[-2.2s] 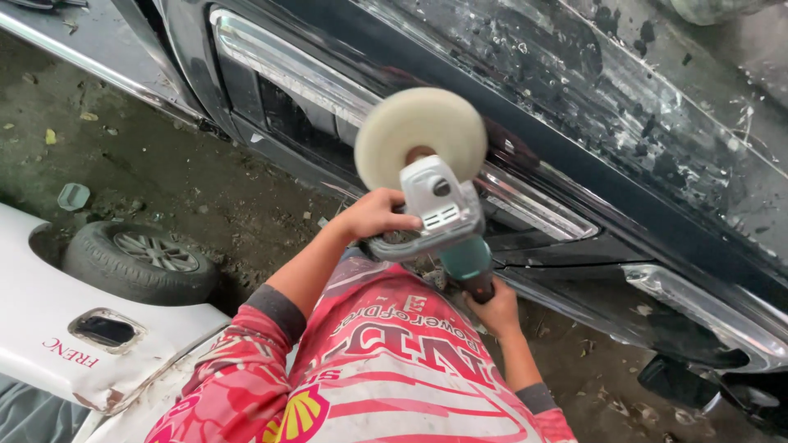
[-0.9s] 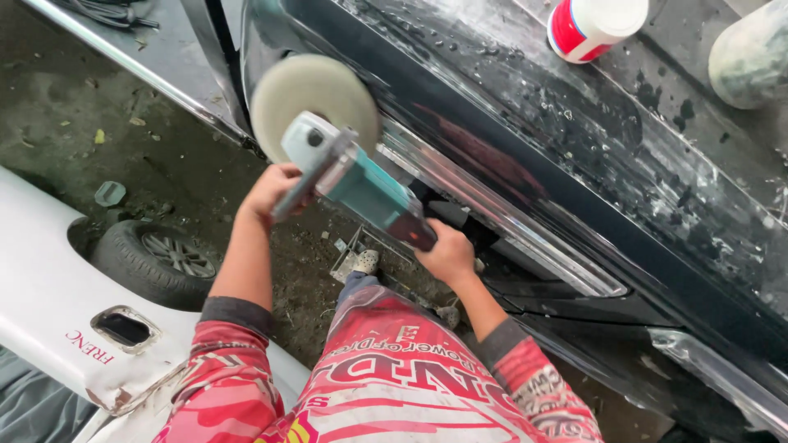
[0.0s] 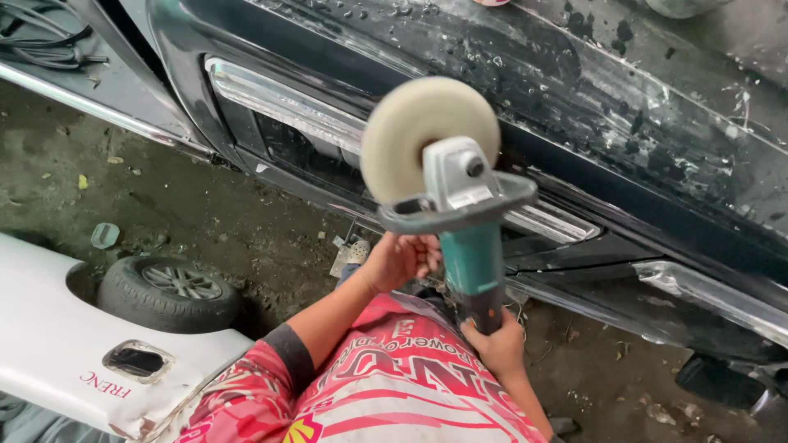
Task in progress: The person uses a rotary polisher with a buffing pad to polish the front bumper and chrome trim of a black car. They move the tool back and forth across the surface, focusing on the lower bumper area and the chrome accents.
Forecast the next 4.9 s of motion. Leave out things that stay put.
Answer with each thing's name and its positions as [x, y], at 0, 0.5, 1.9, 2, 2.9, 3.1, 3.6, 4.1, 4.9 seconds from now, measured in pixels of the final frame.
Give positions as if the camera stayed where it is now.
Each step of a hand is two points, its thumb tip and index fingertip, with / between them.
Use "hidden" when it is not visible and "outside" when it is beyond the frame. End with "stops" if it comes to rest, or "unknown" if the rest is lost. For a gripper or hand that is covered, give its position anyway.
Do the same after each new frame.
teal rotary polisher with buffing pad: [461, 197] [295, 111] [675, 288] [682, 293] [347, 112] [274, 105] [185, 149] [116, 78] [86, 34]
left hand: [398, 215]/[433, 235] [293, 155]/[327, 135] [672, 309]/[659, 302] [683, 317]/[667, 310] [360, 147]/[371, 128] [285, 133]/[318, 115] [181, 171]/[221, 128] [101, 98]/[157, 64] [71, 49]/[138, 21]
right hand: [465, 324]/[478, 312] [366, 255]/[376, 221] [571, 407]/[584, 379] [573, 410]/[587, 383] [418, 277]/[427, 229] [382, 238]/[384, 189] [327, 215]/[312, 171] [265, 191]/[257, 135] [236, 180]/[238, 122]

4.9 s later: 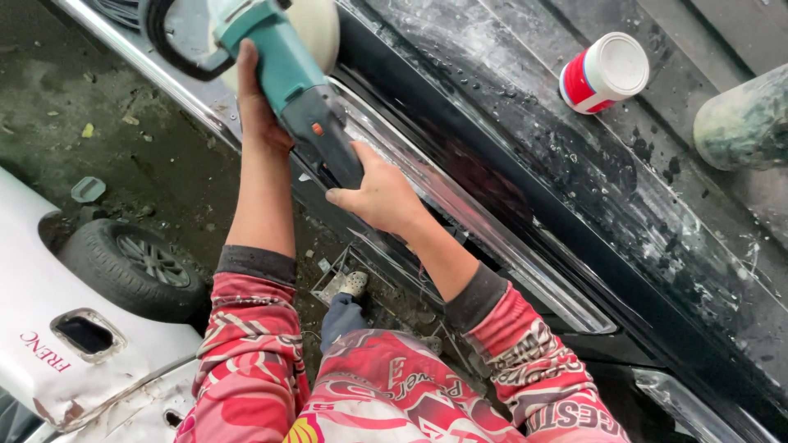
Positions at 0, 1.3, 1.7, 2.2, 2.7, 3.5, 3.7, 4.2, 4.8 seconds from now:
teal rotary polisher with buffing pad: [265, 43] [337, 142] [301, 146] [223, 62] outside [372, 97] [405, 144] [320, 78] [273, 122]
left hand: [246, 49]/[294, 43] [328, 163]/[357, 156] [294, 168]/[334, 149] [202, 69]/[251, 64] outside [363, 105]/[384, 116] [401, 155]/[417, 160] [307, 93]/[335, 95] [258, 145]/[300, 131]
right hand: [332, 198]/[346, 150] [377, 286]/[396, 242] [374, 265]/[382, 223] [305, 199]/[313, 150] [295, 157]/[311, 118] [385, 272]/[399, 227] [412, 316]/[432, 266] [358, 241]/[374, 196] [343, 251]/[349, 209]

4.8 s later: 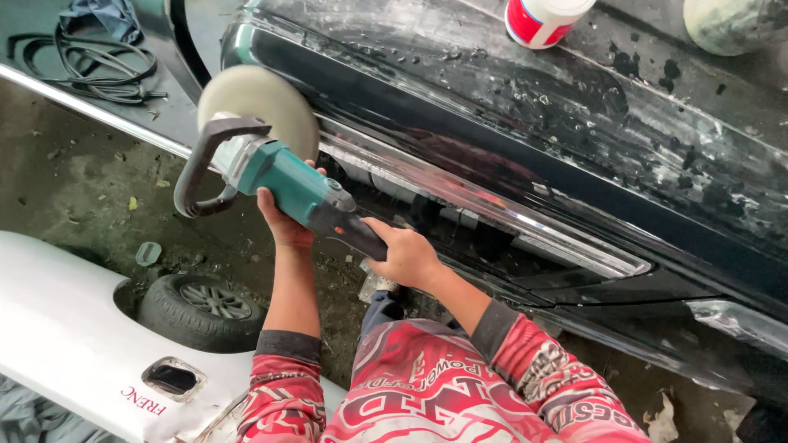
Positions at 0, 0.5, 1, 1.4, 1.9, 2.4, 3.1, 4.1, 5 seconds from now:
teal rotary polisher with buffing pad: [265, 162] [392, 182] [503, 235] [427, 214] [456, 260] [485, 283] [316, 200] [351, 202] [523, 260]
left hand: [258, 190]/[295, 159] [399, 212]/[412, 193] [525, 274]/[515, 245] [433, 247]/[446, 219] [473, 302]/[473, 265] [511, 339]/[511, 300] [328, 230]/[341, 209] [366, 237]/[374, 215] [559, 327]/[548, 286]
right hand: [368, 263]/[362, 221] [449, 322]/[459, 276] [535, 377]/[544, 341] [496, 323]/[494, 291] [518, 355]/[527, 329] [531, 394]/[550, 371] [415, 271]/[417, 247] [445, 284]/[447, 259] [529, 375]/[545, 360]

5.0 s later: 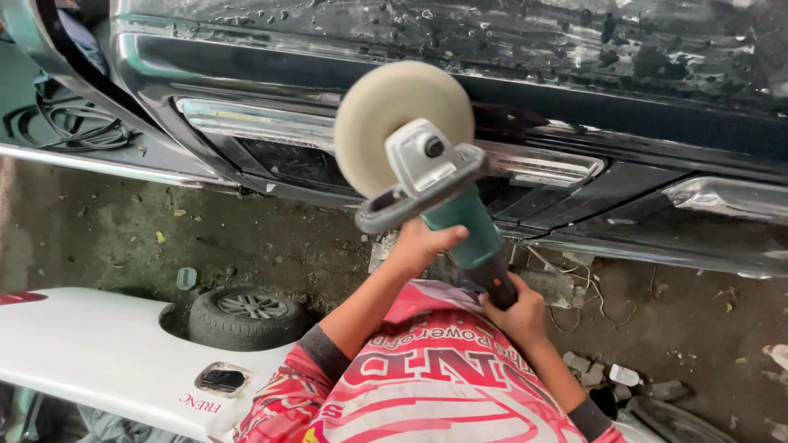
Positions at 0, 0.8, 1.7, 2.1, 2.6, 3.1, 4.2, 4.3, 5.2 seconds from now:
teal rotary polisher with buffing pad: [433, 178] [303, 133] [612, 230] [508, 187] [393, 174] [472, 194] [475, 212] [442, 199] [473, 230]
left hand: [464, 234]/[459, 196] [318, 163]/[326, 163] [624, 330]/[591, 303] outside outside outside [466, 272]/[462, 260] [429, 258]/[424, 251] [470, 273]/[462, 266]
right hand: [481, 295]/[499, 276] [405, 263]/[409, 223] [541, 365]/[551, 365] [505, 328]/[519, 320] [450, 293]/[465, 266] [490, 316]/[508, 300] [514, 298]/[533, 287] [504, 284]/[522, 268] [513, 325]/[531, 307]

